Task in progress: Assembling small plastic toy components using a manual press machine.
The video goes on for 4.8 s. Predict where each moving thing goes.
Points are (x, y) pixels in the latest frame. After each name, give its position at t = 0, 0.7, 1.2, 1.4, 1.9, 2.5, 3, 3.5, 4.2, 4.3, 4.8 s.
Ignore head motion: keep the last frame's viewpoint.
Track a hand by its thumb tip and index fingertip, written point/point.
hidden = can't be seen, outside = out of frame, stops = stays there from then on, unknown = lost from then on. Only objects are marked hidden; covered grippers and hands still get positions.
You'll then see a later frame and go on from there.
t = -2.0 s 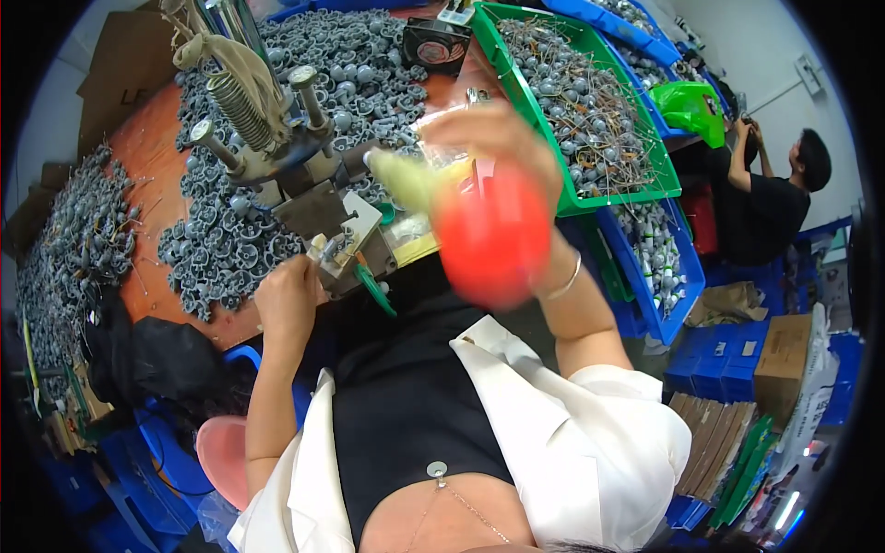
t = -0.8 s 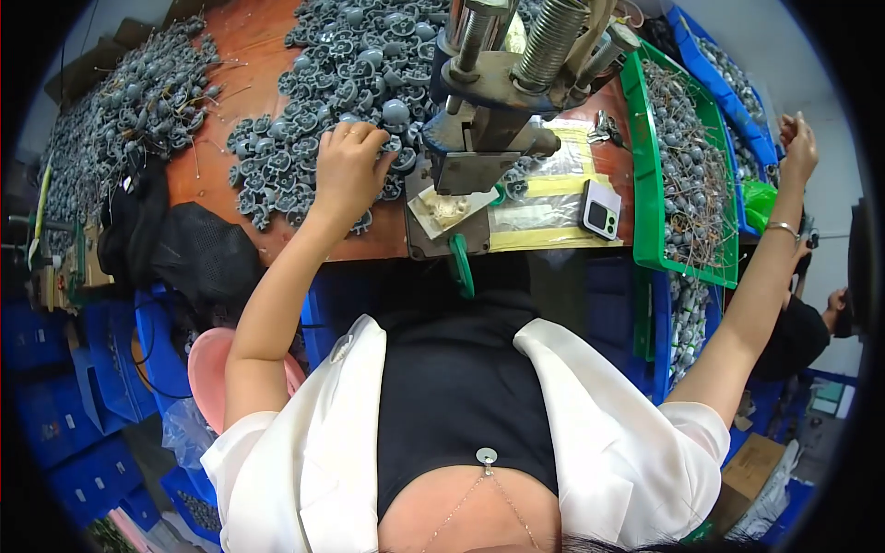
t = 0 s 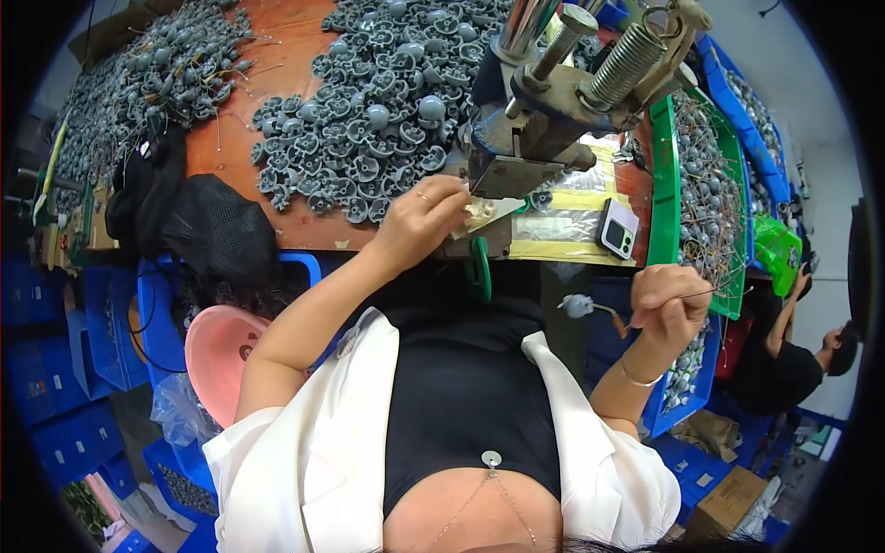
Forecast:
gray mechanism with pull cord: (577, 306) (528, 301) (528, 302) (521, 295) (515, 286) (510, 289) hidden hidden (498, 271) (498, 274) hidden
gray plastic half shell: hidden hidden hidden hidden hidden (424, 133) (431, 163) (455, 221) (493, 234) (480, 239) (478, 207)
left hand: (463, 211)/(465, 198) (479, 216)/(481, 205) (481, 216)/(478, 204) (469, 220)/(469, 199) (416, 142)/(416, 146) (421, 145)/(418, 136) (418, 177)/(419, 161) (438, 214)/(448, 209) (416, 207)/(403, 170) (453, 234)/(444, 194) (462, 212)/(464, 197)
right hand: (676, 296)/(652, 298) (589, 304)/(572, 302) (563, 307)/(553, 305) (569, 308)/(555, 308) (565, 302)/(550, 295) (549, 298)/(536, 296) (502, 248)/(506, 250) (492, 252)/(502, 261) (510, 224)/(510, 224) (498, 229)/(499, 227) (482, 223)/(493, 202)

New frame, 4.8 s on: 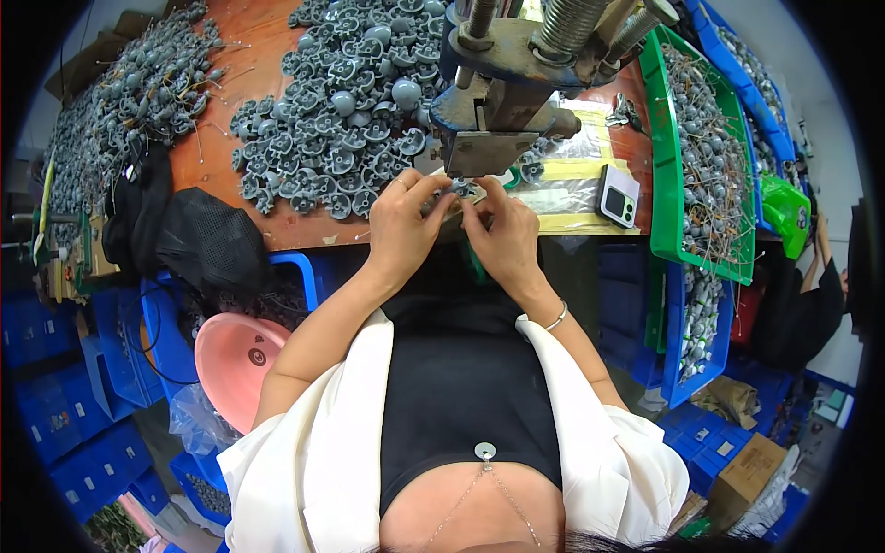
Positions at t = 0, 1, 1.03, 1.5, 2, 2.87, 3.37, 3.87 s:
press lever with red knob: hidden (607, 282) (622, 271) (572, 13) (572, 13) (572, 13) (572, 13) hidden
gray plastic half shell: (463, 188) (444, 188) (444, 187) (396, 195) hidden hidden hidden hidden
gray plastic half shell: hidden hidden hidden hidden hidden hidden (390, 181) (464, 184)
left hand: (447, 195)/(447, 179) (439, 200)/(435, 188) (436, 201)/(431, 189) (320, 181)/(341, 188) (260, 126)/(263, 111) (381, 149)/(387, 136) (411, 171)/(405, 164) (451, 194)/(453, 176)
right hand: (470, 204)/(479, 181) (554, 250)/(590, 236) (567, 238)/(605, 217) (712, 130)/(709, 129) (777, 126)/(772, 134) unknown

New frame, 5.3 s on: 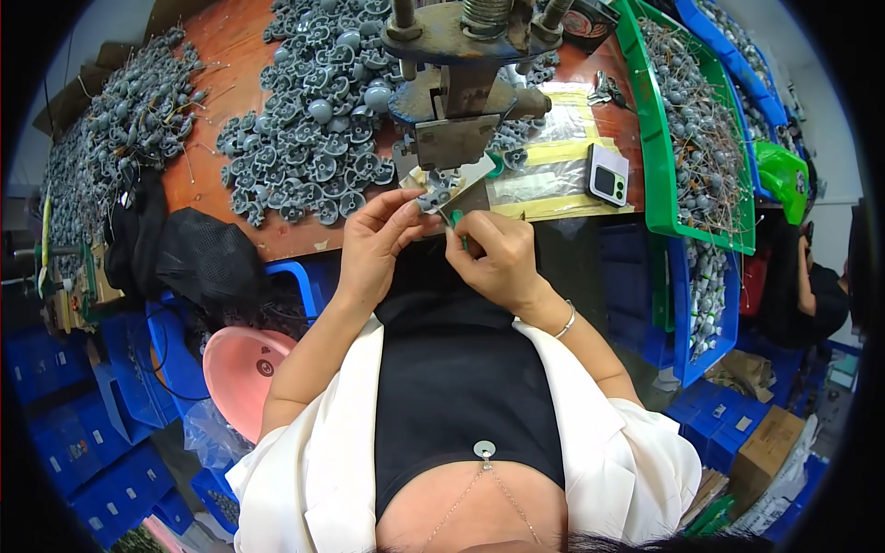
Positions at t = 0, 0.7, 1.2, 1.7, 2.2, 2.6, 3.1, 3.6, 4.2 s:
press lever with red knob: hidden hidden hidden hidden (494, 7) (542, 240) (524, 29) stops
gray plastic half shell: (431, 199) (474, 203) (443, 190) (444, 181) (437, 177) (438, 176) (468, 290) hidden hidden
left hand: (411, 204)/(422, 190) (349, 202)/(362, 185) (434, 211)/(430, 197) (431, 193)/(433, 178) (424, 191)/(427, 179) (427, 190)/(426, 178) (431, 270)/(436, 292) (186, 127)/(184, 116) (364, 133)/(352, 126)
right hand: (460, 225)/(475, 233) (485, 192)/(486, 195) (449, 202)/(454, 187) (456, 196)/(460, 177) outside (504, 296)/(543, 283) (707, 110)/(703, 103) (759, 141)/(749, 146) (785, 100)/(778, 92)

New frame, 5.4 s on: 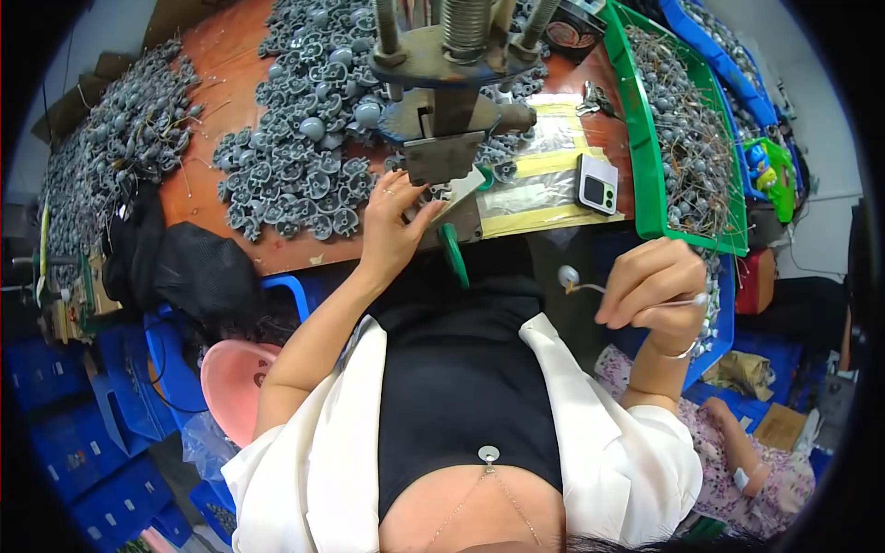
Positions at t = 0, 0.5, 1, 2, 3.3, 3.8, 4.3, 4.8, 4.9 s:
gray mechanism with pull cord: (568, 278) (491, 270) hidden hidden hidden hidden hidden hidden hidden
gray plastic half shell: hidden hidden (382, 157) (444, 231) (434, 223) (428, 196) (434, 194) stops
left hand: (437, 207)/(427, 186) (372, 153)/(361, 144) (366, 158)/(372, 163) (425, 226)/(435, 218) (427, 237)/(428, 212) (421, 202)/(414, 189) (426, 210)/(420, 195) (428, 209)/(425, 193) (430, 207)/(426, 191)
right hand: (638, 322)/(622, 317) (563, 302)/(558, 302) (475, 252)/(476, 258) (450, 245)/(457, 248) (452, 217)/(451, 209) (445, 210)/(450, 208) (451, 214)/(456, 209) (513, 87)/(506, 89) (505, 17)/(489, 25)

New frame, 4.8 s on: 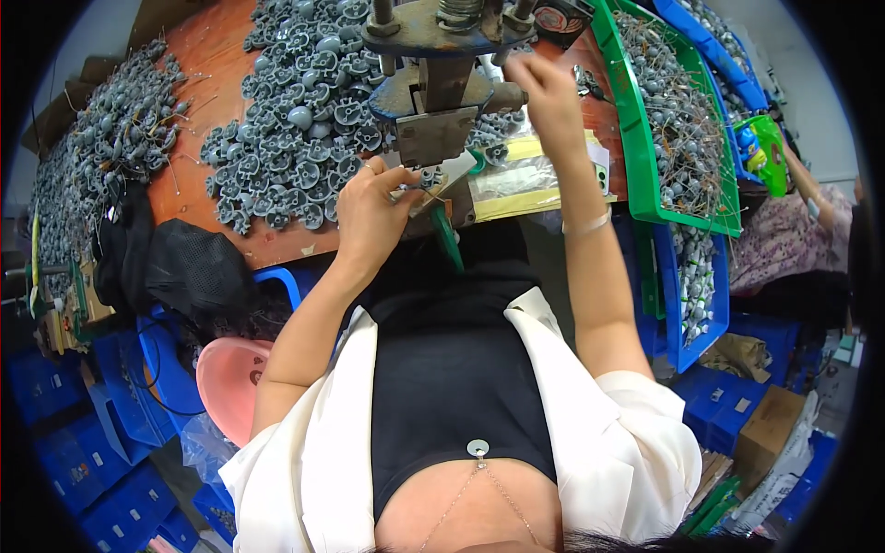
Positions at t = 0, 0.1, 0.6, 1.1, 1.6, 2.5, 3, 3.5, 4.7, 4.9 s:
press lever with red knob: hidden (514, 46) (536, 227) (477, 15) (477, 15) hidden hidden hidden hidden hidden
gray mechanism with pull cord: hidden hidden hidden hidden hidden (732, 128) (556, 213) (500, 250) (470, 236) (458, 213)
gray plastic half shell: hidden hidden hidden hidden hidden hidden hidden (341, 134) (426, 177) (426, 177)
left hand: (419, 194)/(416, 179) (421, 193)/(417, 177) (416, 194)/(413, 176) (387, 204)/(403, 183) (385, 206)/(393, 193) (302, 144)/(294, 123) (370, 143)/(363, 131) (343, 144)/(346, 122) (344, 144)/(344, 132) (345, 143)/(346, 130)
right hand: (503, 70)/(496, 73) (495, 1)/(479, 10) (496, 277)/(534, 276) (526, 149)/(533, 130) (688, 132)/(687, 132) (782, 100)/(781, 86) (618, 189)/(614, 141) (529, 258)/(523, 256) (491, 246)/(492, 247) (487, 228)/(482, 225)

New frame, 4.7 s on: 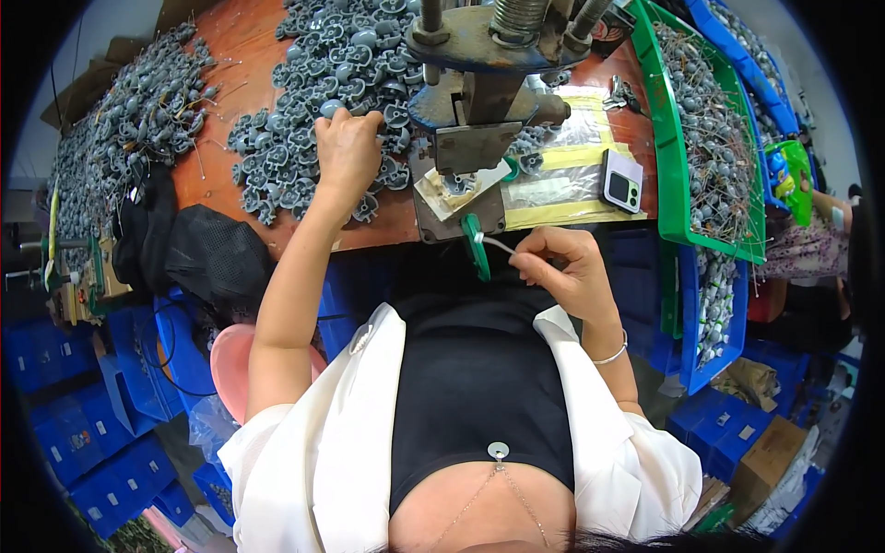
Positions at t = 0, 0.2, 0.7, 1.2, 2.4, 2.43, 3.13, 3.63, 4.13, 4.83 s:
press lever with red knob: hidden hidden hidden hidden hidden hidden hidden hidden (563, 44) (656, 224)
gray mechanism with pull cord: (501, 246) (490, 222) hidden hidden hidden hidden hidden hidden hidden hidden
gray plastic half shell: hidden (376, 132) (418, 191) (451, 215) (464, 204) (461, 208) (449, 185) (463, 187) stops
left hand: (376, 140)/(376, 127) (377, 139)/(378, 126) (402, 189)/(412, 179) (430, 217)/(437, 193) (362, 182)/(355, 162) (365, 182)/(357, 158) (446, 197)/(438, 181) (448, 195)/(448, 175) stops
right hand: (520, 259)/(522, 259) (518, 239)/(513, 235) (475, 222)/(492, 234) (480, 227)/(493, 236) (482, 198)/(480, 198) (479, 200)/(478, 200) (462, 202)/(468, 176) (476, 202)/(480, 175) outside (563, 142)/(584, 169)

